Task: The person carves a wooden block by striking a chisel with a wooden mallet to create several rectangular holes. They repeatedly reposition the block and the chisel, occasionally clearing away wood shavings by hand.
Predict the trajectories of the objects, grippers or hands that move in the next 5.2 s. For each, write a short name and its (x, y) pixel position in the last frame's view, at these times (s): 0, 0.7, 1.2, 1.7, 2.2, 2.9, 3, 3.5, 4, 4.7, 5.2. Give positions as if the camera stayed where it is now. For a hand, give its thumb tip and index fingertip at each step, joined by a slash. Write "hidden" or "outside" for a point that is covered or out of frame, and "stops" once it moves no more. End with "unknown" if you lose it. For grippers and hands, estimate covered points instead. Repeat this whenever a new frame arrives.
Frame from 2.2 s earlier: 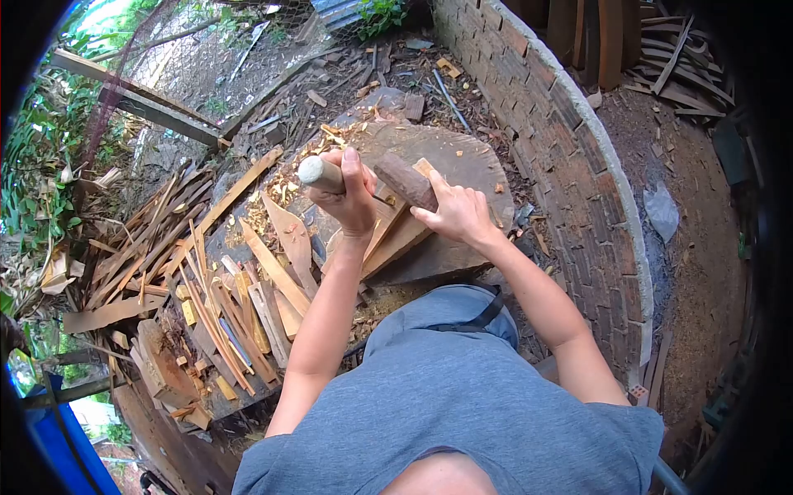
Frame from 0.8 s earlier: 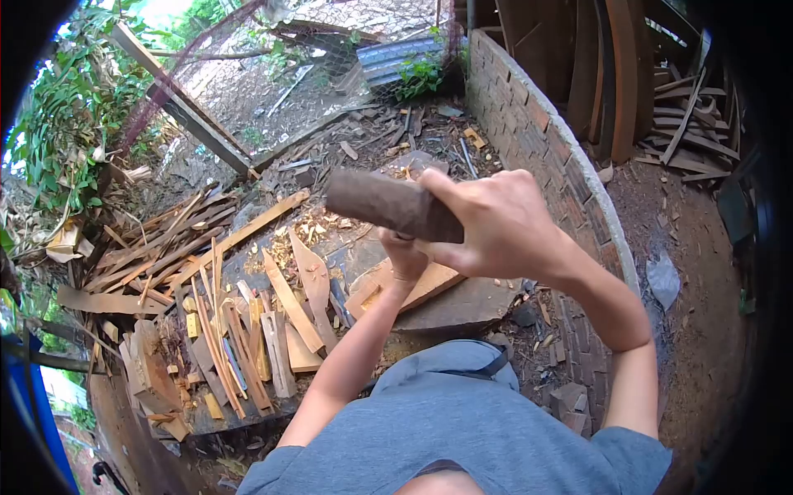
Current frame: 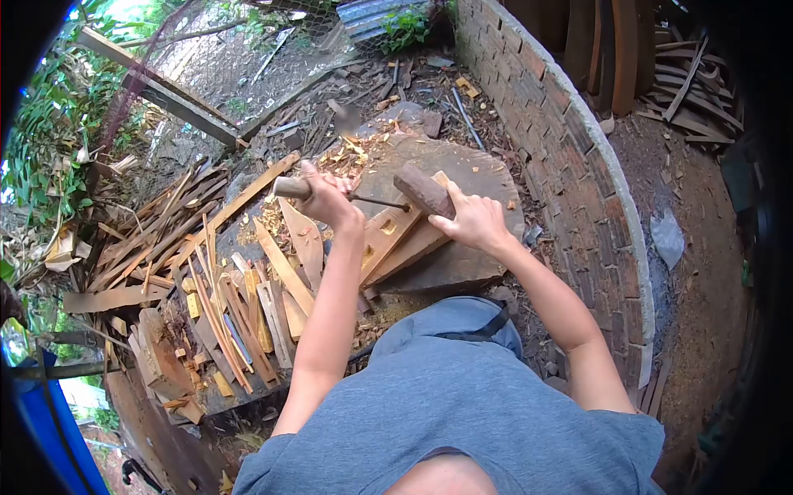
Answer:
chisel with wooden handle: (332, 193) (362, 147) (373, 144) (392, 152) (342, 174) (360, 183) (358, 183) (397, 182) (398, 181) (362, 183) (342, 184)
dark wooden mallet: (426, 193) (427, 191) (429, 191) (428, 191) (428, 191) (427, 191) (426, 191) (438, 192) (416, 149) (427, 139) (442, 192)
left hand: (305, 160)/(318, 179) (383, 127)/(375, 139) (387, 125)/(385, 136) (416, 134)/(407, 143) (347, 140)/(354, 169) (380, 151)/(377, 177) (378, 149)/(377, 177) (418, 154)/(415, 175) (430, 169)/(420, 176) (382, 153)/(380, 171) (341, 146)/(347, 171)

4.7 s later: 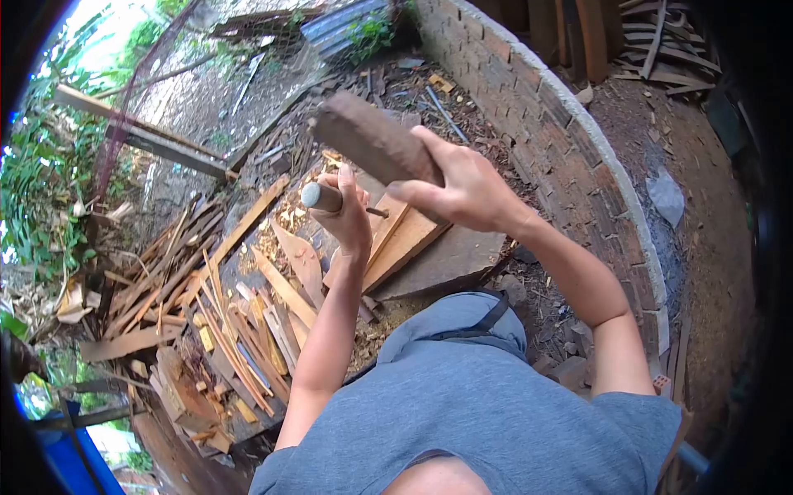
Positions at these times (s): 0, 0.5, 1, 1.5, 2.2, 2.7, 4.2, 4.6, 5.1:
chisel with wooden handle: (331, 200) (311, 206) (345, 181) (350, 175) (374, 165) (364, 175) (336, 182) (345, 179) (349, 181)
dark wooden mallet: (380, 147) (418, 194) (429, 189) (418, 197) (390, 95) (359, 102) (415, 201) (420, 161) (302, 96)
left hand: (345, 169)/(346, 186) (303, 170)/(314, 192) (357, 168)/(354, 167) (367, 162)/(355, 164) (396, 155)/(370, 155) (391, 166)/(364, 158) (350, 157)/(348, 172) (359, 158)/(350, 169) (368, 171)/(351, 166)
right hand: (400, 196)/(412, 151) (425, 221)/(443, 188) (433, 214)/(456, 185) (428, 225)/(445, 192) (418, 159)/(433, 114) (404, 166)/(414, 109) (424, 230)/(442, 189) (421, 189)/(434, 176) (359, 171)/(369, 102)

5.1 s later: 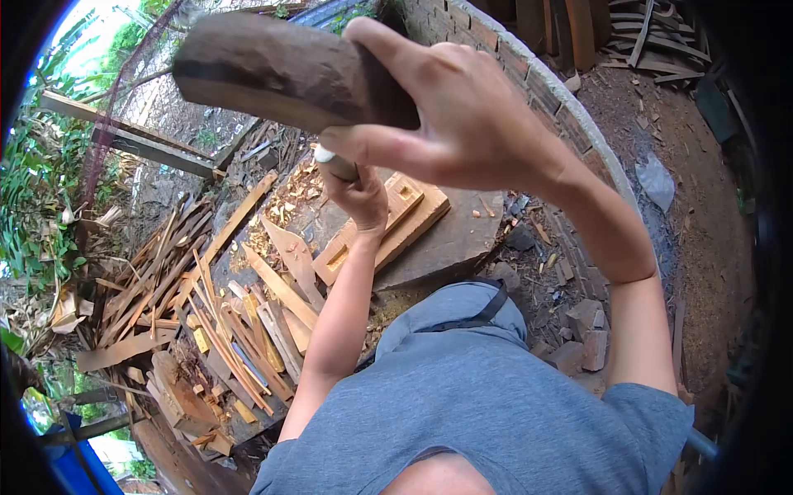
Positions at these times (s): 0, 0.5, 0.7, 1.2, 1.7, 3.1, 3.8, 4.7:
chisel with wooden handle: (342, 168) (347, 162) (364, 169) (316, 168) (297, 175) (324, 166) (343, 160) (391, 220)
dark wooden mallet: (297, 77) (343, 113) (350, 133) (400, 110) (405, 187) (405, 189) (331, 123) (427, 187)
left hand: (361, 158)/(343, 153) (374, 148)/(343, 138) (384, 147)/(358, 139) (330, 143)/(326, 148) (294, 140)/(305, 160) (340, 137)/(340, 158) (367, 149)/(365, 159) (408, 200)/(398, 210)
right hand: (359, 151)/(365, 83) (389, 150)/(395, 98) (389, 154)/(398, 100) (416, 160)/(433, 113) (416, 214)/(431, 175) (413, 216)/(433, 183) (363, 158)/(379, 110) (430, 205)/(447, 184)

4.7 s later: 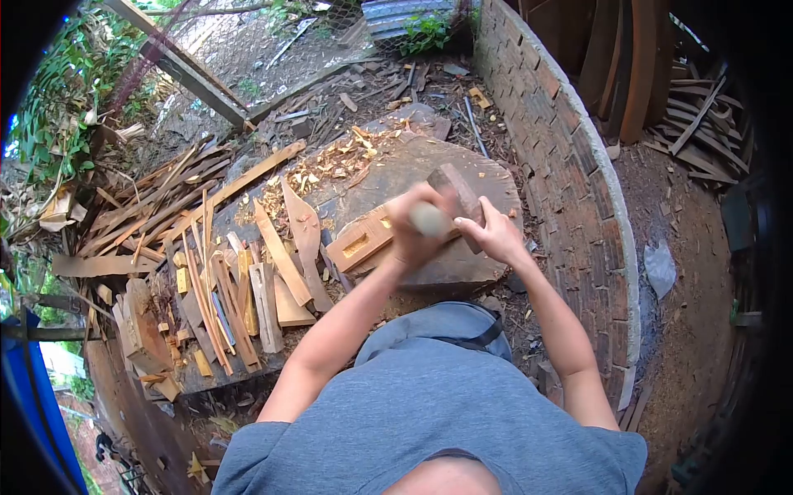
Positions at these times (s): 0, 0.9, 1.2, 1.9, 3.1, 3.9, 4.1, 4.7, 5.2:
chisel with wooden handle: (428, 220) (366, 224) (415, 309) (384, 262) (326, 186) (364, 142) (392, 158) (377, 140) (386, 135)
dark wooden mallet: (461, 202) (477, 182) (478, 182) (475, 184) (474, 181) (476, 214) (466, 217) (480, 219) (484, 207)
wooden block with rectangular holes: (375, 236) (384, 201) (389, 228) (412, 226) (392, 235) stops
left hand: (450, 207)/(438, 213) (389, 236)/(367, 226) (370, 236)/(403, 235) (400, 269)/(375, 241) (362, 184)/(349, 199) (362, 139)/(374, 138) (409, 144)/(391, 145) (399, 122)/(395, 136) (406, 120)/(402, 136)
right hand: (460, 219)/(479, 205) (479, 202)/(494, 174) (480, 201)/(494, 173) (479, 203)/(495, 181) (475, 203)/(496, 179) (467, 229)/(489, 210) (459, 233)/(484, 216) (473, 234)/(495, 221) (476, 220)/(489, 214)

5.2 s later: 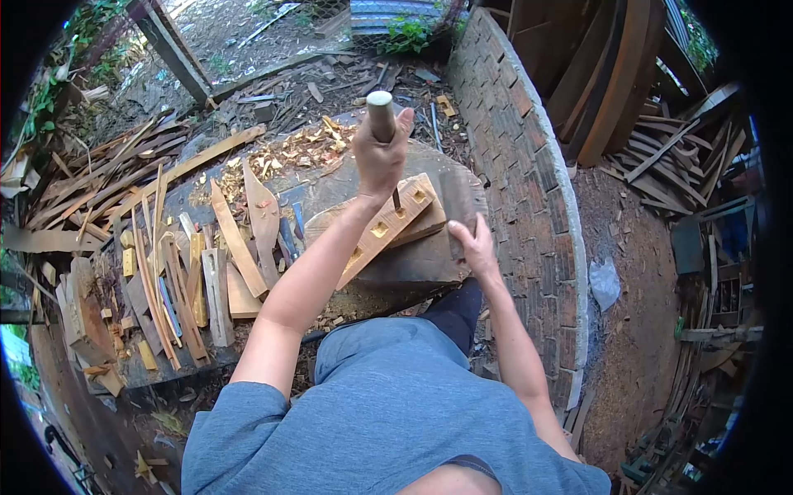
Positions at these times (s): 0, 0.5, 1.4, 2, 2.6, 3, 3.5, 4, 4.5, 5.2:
chisel with wooden handle: (384, 127) (394, 132) (402, 132) (409, 141) (413, 135) (419, 133) (314, 173) (368, 135) (385, 137) (420, 152)
dark wooden mallet: (460, 210) (472, 174) (476, 118) (422, 108) (426, 105) (449, 92) (428, 211) (432, 218) (438, 220) (484, 86)
left hand: (408, 116)/(399, 131) (423, 124)/(409, 138) (429, 124)/(413, 132) (435, 128)/(422, 132) (437, 124)/(426, 125) (441, 128)/(427, 129) (310, 138)/(314, 151) (391, 119)/(382, 130) (411, 126)/(399, 135) (443, 158)/(432, 145)
right hand: (453, 222)/(462, 217) (465, 190)/(477, 172) (471, 149)/(479, 125) (447, 149)/(469, 110) (448, 121)/(468, 90) (450, 136)/(475, 87) (425, 227)/(430, 222) (432, 225)/(431, 223) (447, 221)/(435, 238) (461, 158)/(492, 112)

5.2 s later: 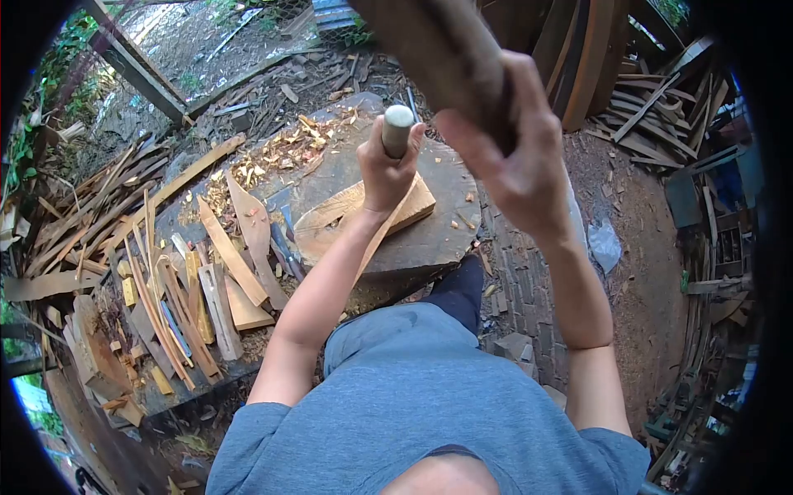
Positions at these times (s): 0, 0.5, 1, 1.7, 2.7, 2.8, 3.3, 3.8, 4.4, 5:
chisel with wooden handle: (395, 137) (391, 127) (309, 146) (369, 237) (366, 116) (365, 118) (360, 117) (375, 120) (338, 141) (337, 235)
dark wooden mallet: (446, 59) (421, 67) (427, 179) (423, 195) (424, 201) (425, 201) (423, 201) (403, 61) (437, 104) (447, 195)
wooden block with rectangular holes: (380, 230) (380, 230) (380, 230) (383, 208) (368, 206) stops
left hand: (420, 140)/(407, 129) (408, 132)/(401, 116) (317, 122)/(317, 133) (384, 255)/(363, 209) (398, 107)/(390, 129) (394, 108)/(386, 136) (388, 107)/(383, 121) (401, 115)/(391, 134) (358, 127)/(357, 146) (355, 250)/(335, 208)
right hand: (432, 137)/(459, 86) (431, 140)/(453, 77) (428, 193)/(432, 180) (424, 210)/(427, 201) (421, 216)/(431, 205) (421, 217)/(431, 206) (422, 217)/(431, 203) (424, 122)/(445, 88) (431, 135)/(438, 117) (438, 205)/(451, 209)

